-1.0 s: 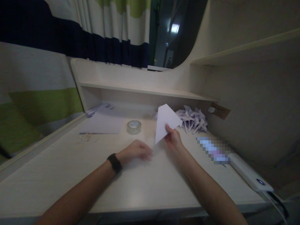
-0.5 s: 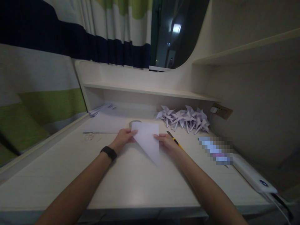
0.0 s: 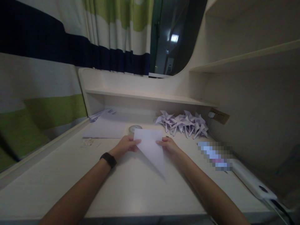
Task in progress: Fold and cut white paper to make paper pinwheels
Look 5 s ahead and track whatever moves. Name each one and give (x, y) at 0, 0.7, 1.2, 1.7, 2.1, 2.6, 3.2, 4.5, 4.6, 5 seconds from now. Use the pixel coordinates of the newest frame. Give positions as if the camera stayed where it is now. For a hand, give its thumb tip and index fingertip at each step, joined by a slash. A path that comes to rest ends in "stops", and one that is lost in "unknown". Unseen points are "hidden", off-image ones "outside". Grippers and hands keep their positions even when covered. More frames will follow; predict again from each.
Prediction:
folded white paper sheet: (152, 146) (155, 153) (149, 154) (146, 148) (153, 131) (152, 140) (151, 145) (145, 153) (144, 151) (144, 150)
right hand: (156, 143)/(155, 142) (160, 146)/(157, 142) (159, 148)/(155, 142) (156, 146)/(153, 142) (164, 130)/(163, 129) (158, 141)/(155, 138) (157, 140)/(155, 137) (153, 153)/(153, 152) (153, 152)/(154, 150) (156, 147)/(156, 148)

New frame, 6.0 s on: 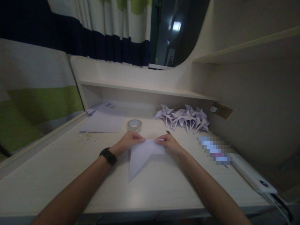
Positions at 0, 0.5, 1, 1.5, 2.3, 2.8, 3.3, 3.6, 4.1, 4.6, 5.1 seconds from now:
folded white paper sheet: (142, 153) (142, 157) (141, 154) (148, 129) (152, 138) (153, 134) (149, 138) (150, 138) (148, 141) (146, 142) (143, 141)
left hand: (146, 140)/(144, 143) (149, 143)/(146, 149) (146, 141)/(147, 143) (144, 143)/(149, 136) (141, 128)/(144, 132) (143, 133)/(144, 132) (145, 141)/(144, 142) (146, 144)/(146, 141) (148, 144)/(149, 141) (147, 146)/(150, 141) (148, 142)/(149, 137)
right hand: (155, 141)/(155, 144) (153, 144)/(153, 144) (157, 145)/(154, 139) (161, 134)/(162, 132) (156, 139)/(154, 136) (156, 136)/(157, 139) (154, 138)/(154, 143) (156, 136)/(156, 143) (156, 140)/(156, 146) (153, 140)/(155, 148) (153, 139)/(152, 139)

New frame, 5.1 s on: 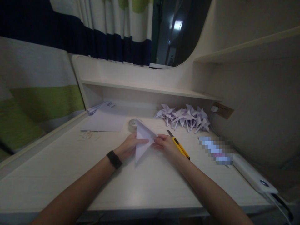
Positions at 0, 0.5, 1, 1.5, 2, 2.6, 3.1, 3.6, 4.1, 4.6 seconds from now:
folded white paper sheet: (143, 140) (150, 145) (152, 142) (153, 144) (155, 142) (150, 146) (148, 144) (143, 159) (147, 139) (148, 145)
left hand: (149, 141)/(150, 136) (141, 132)/(142, 129) (139, 136)/(140, 135) (139, 136)/(140, 134) (136, 133)/(140, 131) (141, 134)/(139, 135) (140, 132)/(139, 130) (144, 138)/(143, 133) (147, 139)/(147, 141) (150, 149)/(146, 146)
right hand: (154, 139)/(152, 138) (156, 138)/(157, 140) (158, 137)/(157, 137) (160, 138)/(157, 134) (163, 137)/(160, 132) (157, 137)/(157, 136) (155, 138)/(156, 137) (150, 151)/(152, 153) (154, 141)/(156, 142) (154, 141)/(156, 139)

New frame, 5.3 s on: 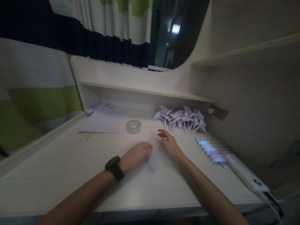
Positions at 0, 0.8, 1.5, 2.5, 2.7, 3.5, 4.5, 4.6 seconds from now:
folded white paper sheet: (153, 151) (163, 159) (161, 158) (157, 159) (157, 160) (151, 165) (153, 173) (151, 173)
left hand: (150, 156)/(153, 156) (160, 171)/(161, 158) (162, 175)/(166, 178) (161, 192)/(170, 181) (161, 199)/(169, 179) (163, 215)/(168, 182) outside/(142, 207) outside/(136, 210)
right hand: (163, 139)/(159, 131) (173, 156)/(171, 152) (168, 159)/(170, 146) (168, 157)/(165, 146) (171, 158)/(166, 146) (155, 161)/(149, 153) (154, 157)/(149, 149) (154, 157)/(149, 150)

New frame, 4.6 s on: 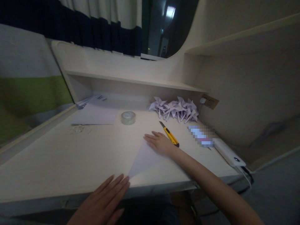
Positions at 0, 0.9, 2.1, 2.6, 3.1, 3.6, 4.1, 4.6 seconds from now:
folded white paper sheet: (146, 157) (148, 154) (160, 156) (156, 157) (150, 156) (153, 156) (142, 126) (145, 132)
left hand: (121, 208)/(132, 187) (123, 202)/(132, 181) (150, 153)/(150, 148) (143, 149)/(147, 147) (140, 135)/(139, 137) (143, 143)/(142, 138) (143, 122)/(143, 123) (142, 130)/(143, 132)
right hand: (149, 144)/(144, 138) (150, 141)/(145, 136) (156, 139)/(153, 138) (157, 148)/(152, 144) (152, 153)/(150, 147) (153, 148)/(150, 138) (145, 129)/(148, 127) (149, 132)/(148, 130)

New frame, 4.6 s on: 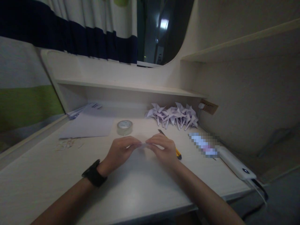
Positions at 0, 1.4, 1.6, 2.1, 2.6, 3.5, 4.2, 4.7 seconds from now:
folded white paper sheet: (143, 146) (143, 151) (141, 159) (138, 163) (137, 162) (134, 166) (132, 164) (132, 164)
left hand: (139, 144)/(141, 146) (144, 149)/(143, 152) (145, 148)/(141, 153) (145, 145)/(144, 147) (143, 144)/(142, 147) (140, 142)/(137, 144) (138, 139)/(137, 141) (137, 139)/(135, 140)
right hand: (148, 146)/(146, 144) (149, 144)/(150, 147) (149, 142)/(150, 147) (146, 143)/(148, 149) (145, 143)/(145, 151) (143, 150)/(142, 152) (141, 152)/(142, 156) (141, 153)/(141, 156)

